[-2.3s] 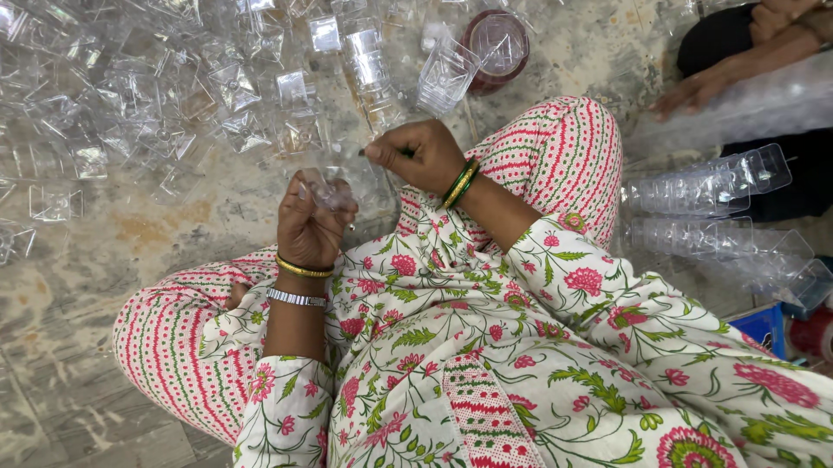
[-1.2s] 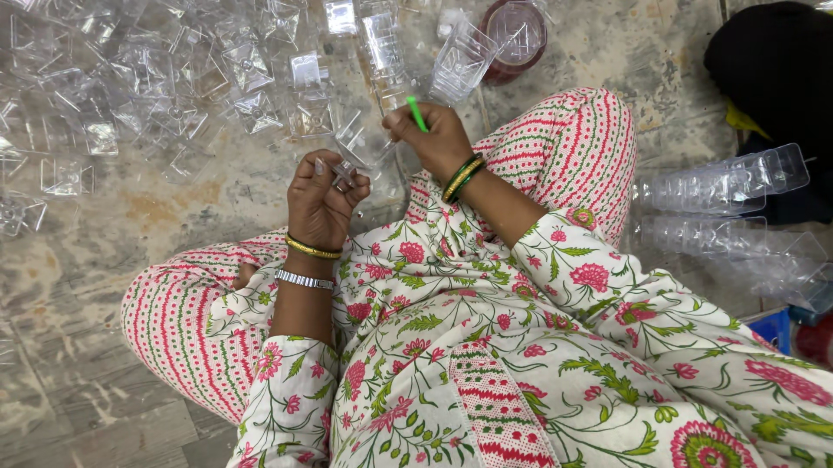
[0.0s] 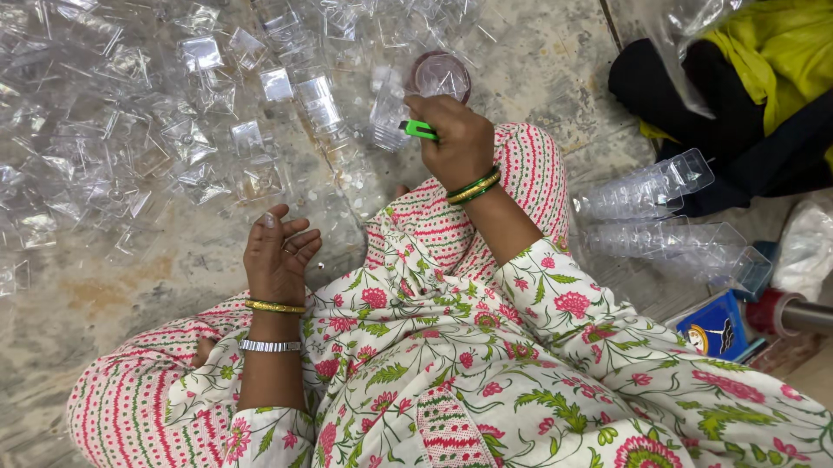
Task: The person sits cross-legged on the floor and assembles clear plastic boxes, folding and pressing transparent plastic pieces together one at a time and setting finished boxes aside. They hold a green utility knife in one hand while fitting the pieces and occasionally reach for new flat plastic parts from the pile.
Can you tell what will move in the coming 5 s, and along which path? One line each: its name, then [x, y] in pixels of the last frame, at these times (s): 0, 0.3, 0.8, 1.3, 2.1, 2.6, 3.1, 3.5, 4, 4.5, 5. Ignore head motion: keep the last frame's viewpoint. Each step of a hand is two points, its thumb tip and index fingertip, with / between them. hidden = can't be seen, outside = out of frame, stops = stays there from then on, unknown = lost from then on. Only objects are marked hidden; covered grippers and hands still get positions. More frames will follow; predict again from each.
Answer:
green utility knife: [420, 130] [424, 129] [333, 208] [347, 214] [347, 214] [347, 214] [347, 214] [334, 208] [326, 109] [332, 157] [351, 145]
stack of clear plastic boxes: [389, 117] [389, 117] [389, 117] [396, 111] [597, 41] [598, 95] stops
clear plastic box: [316, 99] [316, 99] [316, 99] [316, 99] [316, 99] [316, 99] [316, 99] [316, 99] [316, 101] [328, 167] [335, 167]
left hand: [268, 218]/[283, 210] [275, 217]/[285, 211] [241, 230]/[261, 227] [246, 231]/[269, 226] [280, 221]/[285, 223] [292, 221]/[295, 222] [299, 216]/[298, 217] [287, 221]/[286, 220] [287, 216]/[285, 215] [294, 216]/[293, 216] [294, 223]/[293, 222]
right hand: [426, 119]/[408, 96] [429, 120]/[414, 97] [330, 219]/[322, 190] [374, 146]/[419, 97] [557, 65]/[613, 36] [554, 104]/[603, 83] [496, 93]/[495, 82] [348, 207]/[339, 198] [325, 122]/[317, 78] [341, 181]/[339, 152] [337, 165]/[339, 151]

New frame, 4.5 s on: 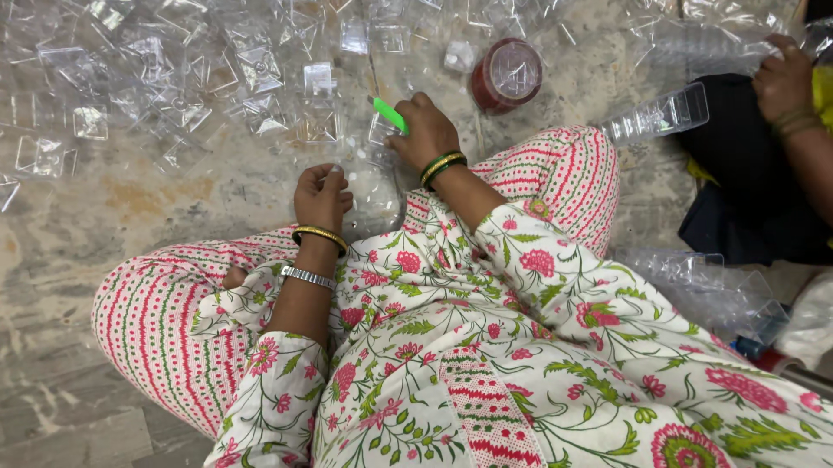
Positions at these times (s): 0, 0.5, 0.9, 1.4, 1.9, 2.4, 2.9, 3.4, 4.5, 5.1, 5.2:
green utility knife: [392, 117] [414, 109] [430, 125] [418, 130] [389, 137] [397, 131] [392, 145] [397, 160] [396, 161] [445, 96] [453, 96]
clear plastic box: [383, 127] [389, 129] [378, 127] [360, 158] [348, 157] [349, 153] [362, 159] [350, 143] [361, 146] [436, 101] [440, 101]
left hand: [337, 168]/[334, 169] [336, 174]/[333, 175] [328, 163]/[332, 165] [326, 168]/[334, 152] [313, 172]/[336, 155] [304, 162]/[332, 153] [317, 167]/[342, 162] [321, 164]/[318, 147] [339, 166]/[342, 165] [300, 163]/[302, 163] [294, 167]/[294, 168]
right hand: [392, 144]/[396, 115] [392, 127]/[396, 115] [403, 130]/[401, 126] [390, 151]/[393, 143] [395, 142]/[394, 145] [393, 143]/[385, 133] [395, 142]/[397, 156] [387, 139]/[388, 173] [371, 174]/[375, 125] [429, 107]/[431, 95] [451, 105]/[449, 95]

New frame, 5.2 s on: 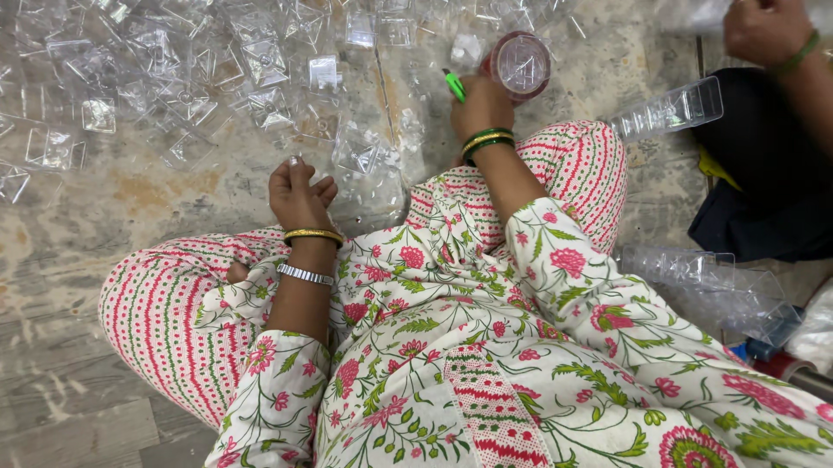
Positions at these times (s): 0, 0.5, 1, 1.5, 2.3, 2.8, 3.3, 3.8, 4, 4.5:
green utility knife: [457, 88] [378, 166] [422, 141] [417, 143] [448, 94] [323, 139] [395, 140] [393, 135] [392, 133] [372, 173]
clear plastic box: [363, 153] [360, 151] [362, 149] [357, 147] [466, 76] [459, 94] stops
clear plastic box: hidden hidden hidden hidden hidden [300, 125] [346, 150] [346, 150] [355, 148] [348, 160]
left hand: [296, 160]/[297, 161] [307, 164]/[316, 165] [323, 155]/[341, 155] [346, 165]/[336, 141] [322, 158]/[324, 158] [290, 170]/[285, 169] [305, 153]/[330, 155] [334, 164]/[330, 140] [341, 166]/[335, 139] [351, 168]/[333, 146]
right hand: [455, 99]/[453, 88] [370, 176]/[360, 155] [396, 132]/[393, 143] [387, 150]/[375, 141] [446, 104]/[449, 92] [330, 140]/[303, 116] [366, 146]/[363, 148] [426, 96]/[400, 103] [401, 118]/[390, 141] [378, 150]/[378, 176]

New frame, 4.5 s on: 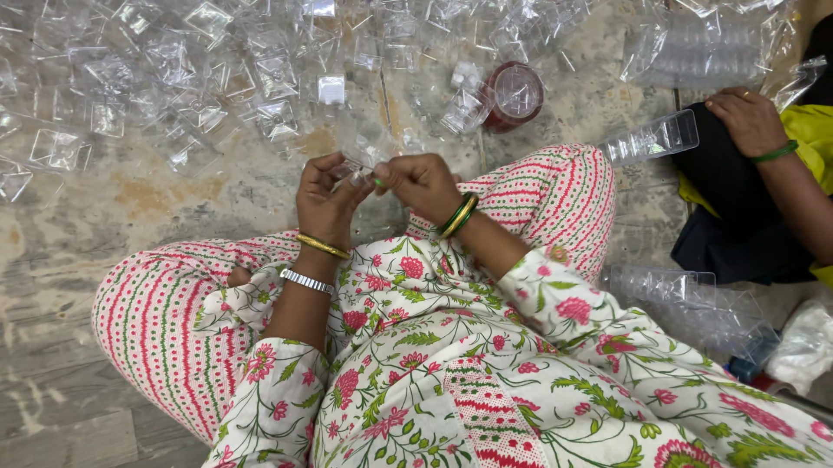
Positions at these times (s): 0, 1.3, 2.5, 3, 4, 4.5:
green utility knife: [379, 182] [401, 162] [428, 152] [433, 149] [437, 103] [382, 151]
clear plastic box: [357, 169] [466, 113] [466, 113] [466, 113] hidden hidden
clear plastic box: hidden [374, 172] [363, 174] [373, 158] [457, 84] [472, 109]
left hand: [358, 177]/[341, 156] [363, 187]/[366, 185] [373, 184]/[341, 148] [368, 185]/[353, 177] [339, 175]/[315, 165] [339, 176]/[322, 170]
right hand: [386, 161]/[384, 186] [383, 180]/[388, 169] [395, 162]/[391, 158] [397, 165]/[394, 161] [443, 104]/[420, 78] [376, 154]/[344, 136]

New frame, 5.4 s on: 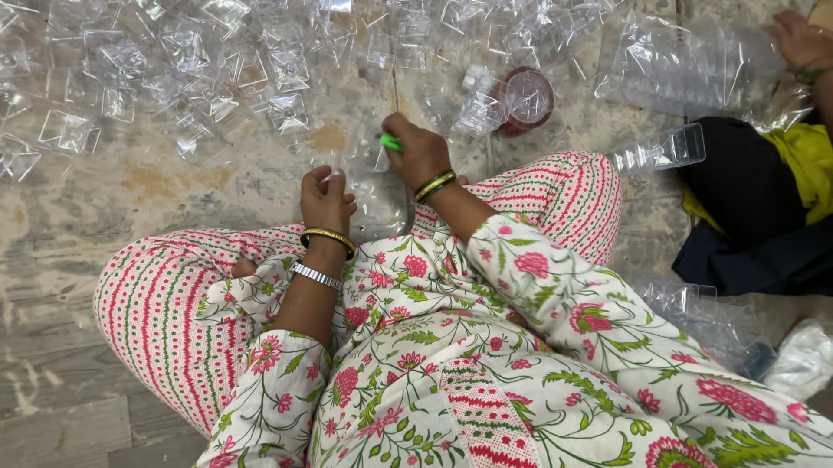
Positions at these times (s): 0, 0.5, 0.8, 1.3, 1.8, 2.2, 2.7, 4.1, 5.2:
green utility knife: [392, 143] [420, 146] [423, 154] [417, 157] [388, 159] [393, 170] [399, 185] [521, 102] [320, 147]
clear plastic box: [372, 153] [372, 172] [368, 181] [366, 182] [363, 187] [357, 186] [315, 189] [496, 103] [487, 103]
left hand: [340, 170]/[330, 167] [338, 156]/[355, 173] [347, 161]/[373, 193] [324, 157]/[353, 164] [335, 168]/[366, 184] [332, 164]/[365, 191] [288, 171]/[317, 178] [317, 162]/[337, 167] [285, 182]/[281, 183]
right hand: [385, 140]/[387, 130] [391, 156]/[392, 153] [393, 164]/[396, 159] [386, 165]/[394, 166] [393, 155]/[391, 165] [387, 157]/[393, 162] [367, 189]/[394, 193] [507, 97]/[509, 85] [283, 154]/[271, 145]

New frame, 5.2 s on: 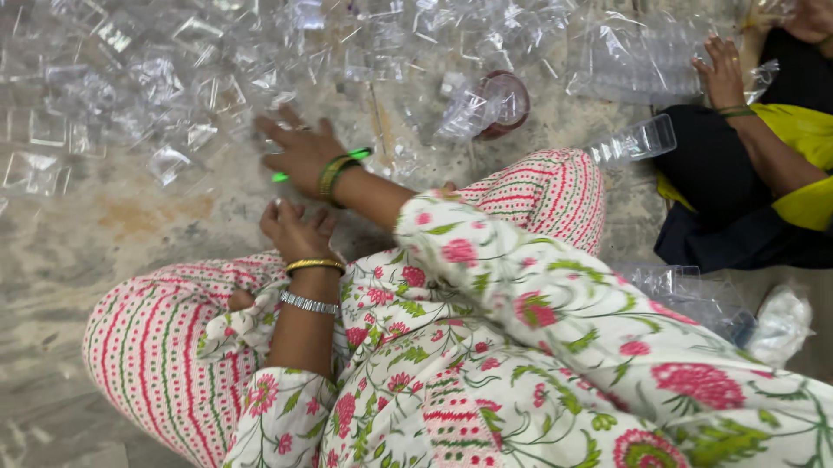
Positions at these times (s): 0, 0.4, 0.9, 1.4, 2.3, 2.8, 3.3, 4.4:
green utility knife: [316, 165] [408, 158] [408, 158] [420, 188] [417, 194] [407, 192] [407, 181] [417, 172]
clear plastic box: [271, 130] [363, 174] [371, 175] [369, 184] [364, 198] [353, 191] [354, 194] [375, 166]
left hand: [281, 203]/[275, 204] [300, 191]/[296, 192] [325, 185]/[323, 185] [346, 177]/[345, 158] [368, 185]/[363, 173] [347, 179]/[343, 171] [348, 188]/[344, 171] [382, 190]/[362, 160]
right hand: [280, 175]/[266, 167] [391, 158]/[376, 134] [378, 160]/[382, 135] [389, 166]/[375, 166] [389, 176]/[389, 180] [371, 179]/[361, 168] [368, 194]/[365, 170] [386, 185]/[383, 157]

